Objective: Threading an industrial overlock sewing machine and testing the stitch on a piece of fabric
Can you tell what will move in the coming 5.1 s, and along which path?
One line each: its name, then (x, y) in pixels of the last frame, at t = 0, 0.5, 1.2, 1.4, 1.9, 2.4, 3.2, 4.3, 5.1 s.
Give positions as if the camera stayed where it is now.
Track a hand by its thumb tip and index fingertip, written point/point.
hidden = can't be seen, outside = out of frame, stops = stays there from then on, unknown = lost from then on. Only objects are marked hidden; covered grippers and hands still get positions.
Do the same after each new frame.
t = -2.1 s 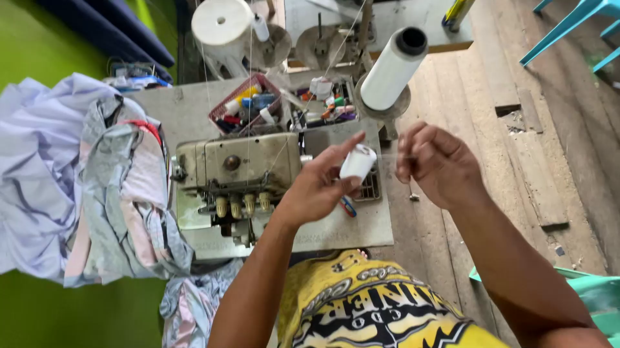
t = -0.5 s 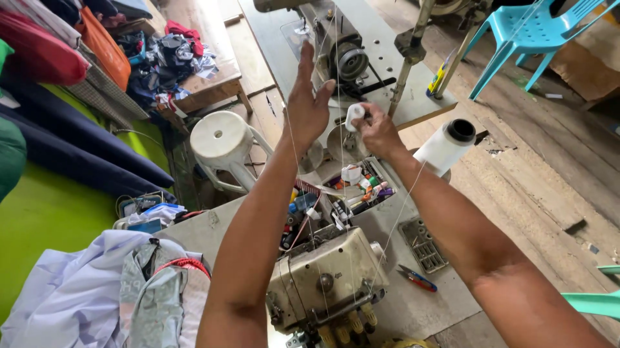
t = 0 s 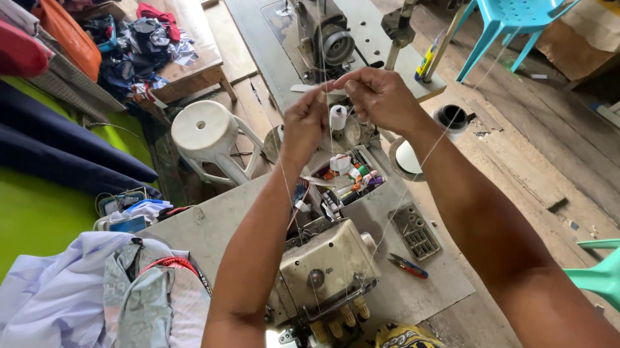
white thread strand: (331, 92) (328, 99) (325, 108) (323, 105) (326, 104) (334, 96) (329, 104) (323, 109) (321, 101)
left hand: (320, 96)/(332, 85) (334, 105)/(343, 105) (334, 112)/(332, 125) (327, 110)/(330, 121) (319, 106)/(319, 106) (317, 102)/(335, 91) (322, 112)/(326, 114) (320, 117)/(325, 116) (295, 94)/(299, 99)
right hand: (350, 84)/(340, 83) (325, 87)/(310, 81) (324, 95)/(303, 95) (326, 101)/(323, 96) (341, 98)/(340, 109) (338, 95)/(338, 105) (355, 86)/(338, 88) (333, 107)/(324, 96) (342, 117)/(340, 126)

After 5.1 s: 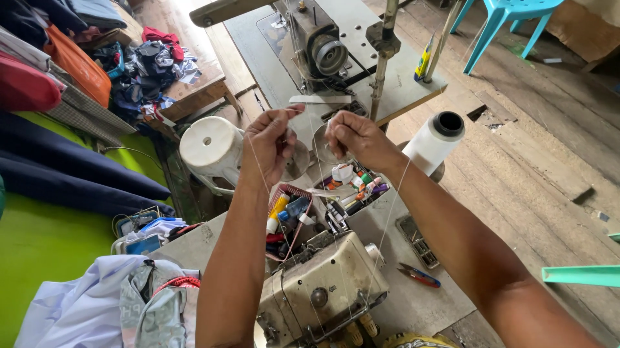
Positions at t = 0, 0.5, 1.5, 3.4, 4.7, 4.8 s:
curved metal tweezers: hidden hidden hidden (455, 315) (340, 328) (339, 329)
white thread strand: (312, 114) (326, 106) hidden hidden hidden hidden
left hand: (285, 110)/(289, 114) (299, 104)/(307, 101) (181, 313)/(170, 292) outside outside outside
right hand: (334, 128)/(334, 137) (345, 133)/(345, 144) (374, 188)/(373, 181) outside/(455, 319) (345, 335)/(337, 325) (343, 331)/(335, 323)

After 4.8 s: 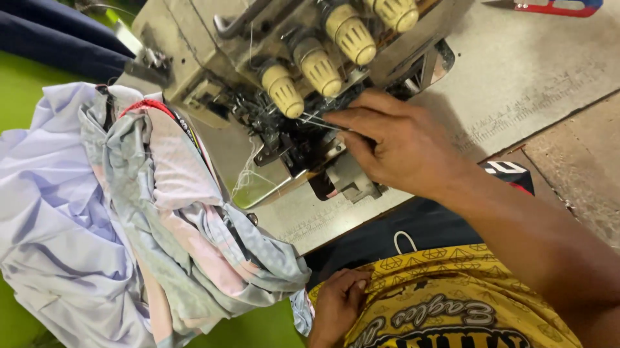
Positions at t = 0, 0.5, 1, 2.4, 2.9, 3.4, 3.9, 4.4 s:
curved metal tweezers: (334, 127) (325, 129) (315, 123) (330, 124) (317, 122) (323, 128) (326, 127) (358, 135)
left hand: (362, 280)/(371, 277) (367, 280)/(375, 277) (371, 280)/(377, 277) (375, 276)/(381, 277) (375, 277)/(382, 277) (378, 273)/(385, 274) (378, 283)/(387, 276) (277, 174)/(288, 162)
right hand: (343, 132)/(325, 115) (342, 133)/(322, 121) (337, 144)/(317, 118) (351, 127)/(330, 118) (337, 135)/(321, 117) (349, 132)/(326, 123) (352, 131)/(332, 122) (336, 123)/(325, 112)

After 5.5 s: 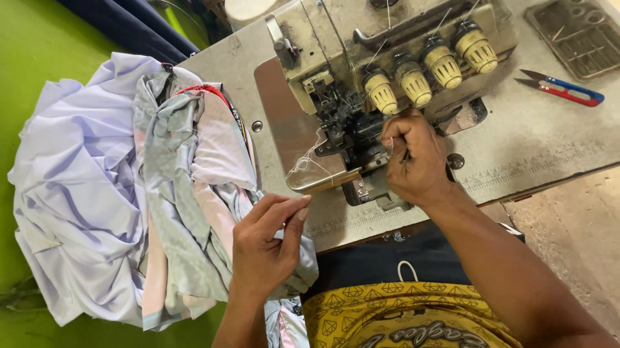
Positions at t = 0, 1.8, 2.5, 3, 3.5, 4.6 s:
red and blue thread snips: (562, 88) (562, 88) (562, 88) (562, 88) (562, 88) (509, 166)
curved metal tweezers: (405, 158) hidden hidden hidden hidden (521, 137)
white thread strand: (344, 174) hidden hidden hidden (413, 162) (459, 183)
left hand: (302, 210)/(310, 199) (438, 180)/(442, 138) (513, 292)/(547, 295) (383, 157)/(421, 118) (392, 153)/(403, 159) (423, 161)/(421, 171)

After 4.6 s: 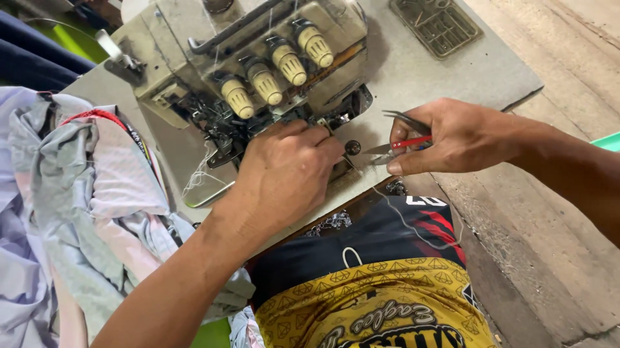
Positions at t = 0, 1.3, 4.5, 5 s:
red and blue thread snips: (401, 148) (398, 155) hidden (420, 36)
curved metal tweezers: (407, 120) (404, 136) hidden (344, 161)
white thread strand: (358, 172) (370, 181) (263, 150) (261, 139)
left hand: (323, 156)/(323, 167) (341, 162)/(339, 170) (270, 170)/(277, 157) (274, 159)/(279, 148)
right hand: (390, 172)/(408, 163) (392, 176)/(417, 174) unknown

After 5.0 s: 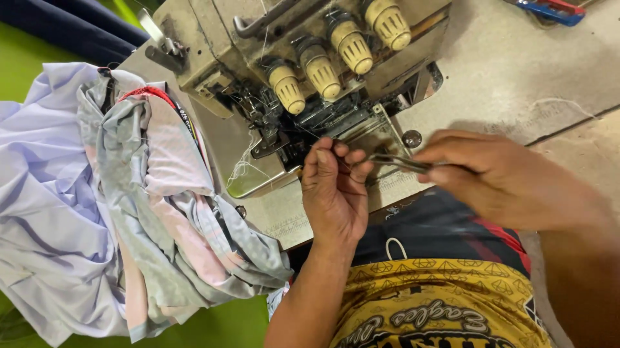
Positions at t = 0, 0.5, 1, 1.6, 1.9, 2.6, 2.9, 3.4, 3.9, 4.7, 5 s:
curved metal tweezers: (405, 164) (366, 161) (361, 159) (354, 141) (336, 126) (327, 123) (347, 164) (343, 178) (346, 233) (357, 176) (346, 157)
white thread strand: (310, 132) (318, 135) (316, 138) (312, 131) (303, 123) (306, 123) (312, 162) (304, 168) (326, 172) (279, 156) hidden
left hand: (323, 156)/(330, 143) (329, 151)/(333, 138) (330, 151)/(335, 138) (332, 170)/(325, 131) (338, 204)/(328, 175) (318, 206)/(319, 193) (302, 189)/(276, 165) (295, 171)/(273, 157) (305, 174)/(288, 166) (241, 172)/(232, 162) (231, 174)/(223, 162)
right hand: (435, 175)/(410, 168) (369, 167)/(356, 145) (363, 167)/(355, 149) (364, 147)/(353, 142) (355, 130)/(340, 122) (352, 143)/(336, 119) (369, 167)/(355, 155) (362, 188)/(355, 177) (342, 220)/(338, 220) (347, 161)/(339, 165) (336, 147)/(332, 149)

